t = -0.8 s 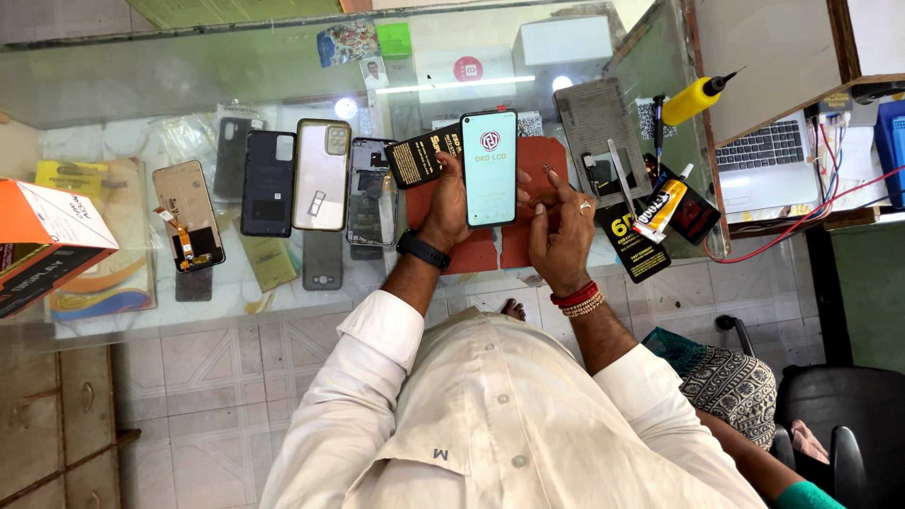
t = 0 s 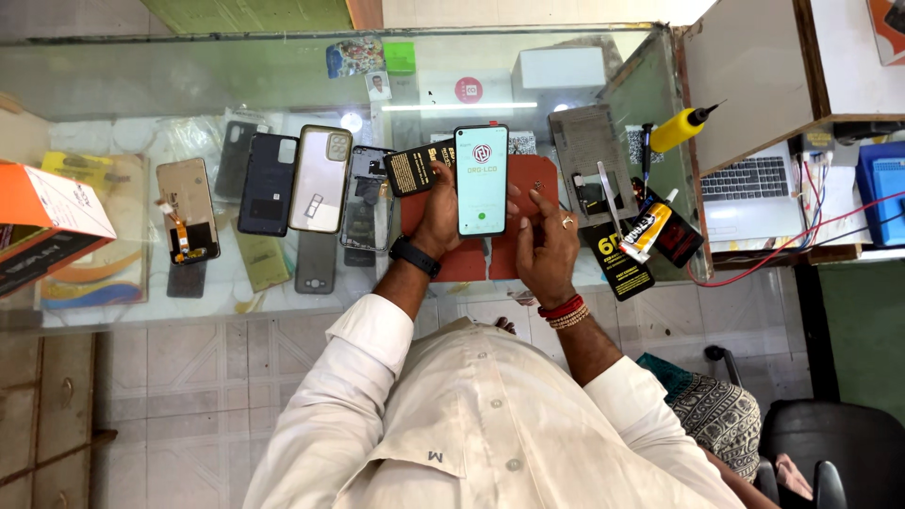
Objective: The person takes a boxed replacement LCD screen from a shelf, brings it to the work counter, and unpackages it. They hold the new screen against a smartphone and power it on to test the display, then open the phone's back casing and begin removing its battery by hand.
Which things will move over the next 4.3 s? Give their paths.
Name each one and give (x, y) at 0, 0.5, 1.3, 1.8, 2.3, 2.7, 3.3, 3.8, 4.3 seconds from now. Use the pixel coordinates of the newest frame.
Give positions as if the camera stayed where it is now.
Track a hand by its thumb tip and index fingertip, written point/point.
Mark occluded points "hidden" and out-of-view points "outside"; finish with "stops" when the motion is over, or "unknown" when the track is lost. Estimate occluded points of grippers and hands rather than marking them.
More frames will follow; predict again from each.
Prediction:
smartphone: (481, 181) (440, 182) (288, 183) (263, 205) (300, 215) (349, 199) (435, 171) (445, 174) (449, 172)
black Super X screen protector pack: (419, 167) (419, 167) (425, 167) (426, 175) (580, 119) (571, 119) (577, 127) stops
left hand: (430, 155)/(507, 160) (372, 185)/(459, 159) (201, 194)/(312, 152) (165, 222)/(275, 180) (212, 227)/(315, 182) (270, 202)/(371, 175) (372, 162)/(455, 153) (385, 160)/(469, 157) (388, 155)/(475, 157)
right hand: (527, 220)/(534, 193) (514, 225)/(509, 216) (454, 188)/(429, 121) (448, 177)/(438, 145) (602, 99)/(595, 91) (587, 99)/(579, 99) (451, 249)/(459, 211) (452, 270)/(459, 231) (453, 262)/(459, 225)

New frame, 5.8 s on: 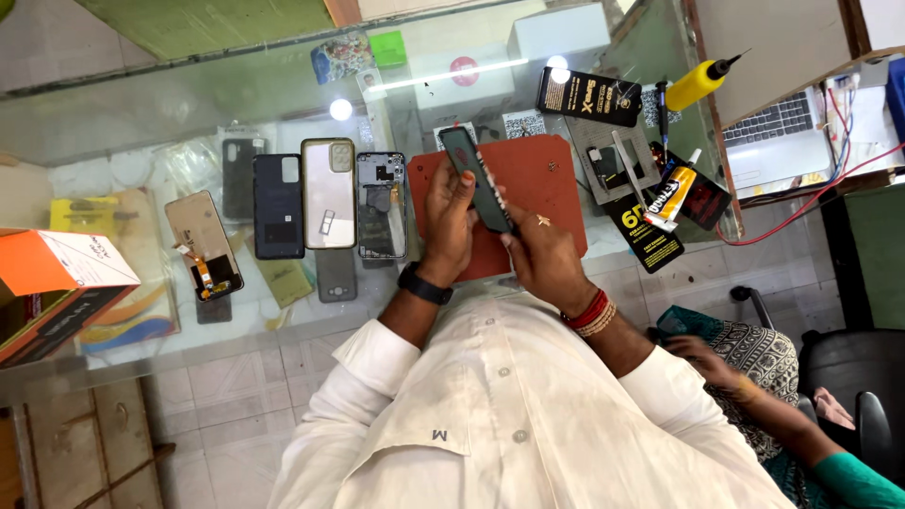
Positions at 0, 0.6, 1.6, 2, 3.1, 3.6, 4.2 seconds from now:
smartphone: (477, 180) (479, 211) (490, 216) (489, 215) (475, 199) (478, 201) (487, 207)
left hand: (465, 175)/(470, 148) (438, 181)/(512, 169) (459, 184)/(519, 194) (457, 183)/(517, 189) (442, 167)/(498, 161) (445, 169)/(501, 168) (459, 172)/(509, 183)
right hand: (503, 236)/(501, 205) (520, 194)/(526, 183) (524, 182)/(526, 181) (522, 184)/(530, 184) (493, 216)/(491, 205) (496, 217)/(494, 212) (506, 224)/(506, 218)

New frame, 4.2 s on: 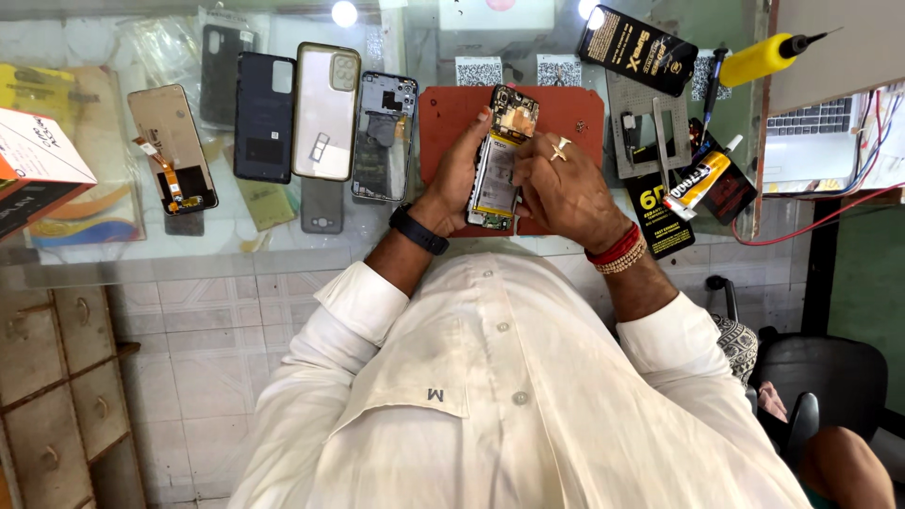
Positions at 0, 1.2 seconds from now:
smartphone: (502, 157) (466, 131)
white and yellow phone battery: (499, 175) (542, 172)
left hand: (478, 111)/(531, 134) (431, 87)/(502, 100)
right hand: (521, 180)/(525, 175) (571, 180)/(571, 175)

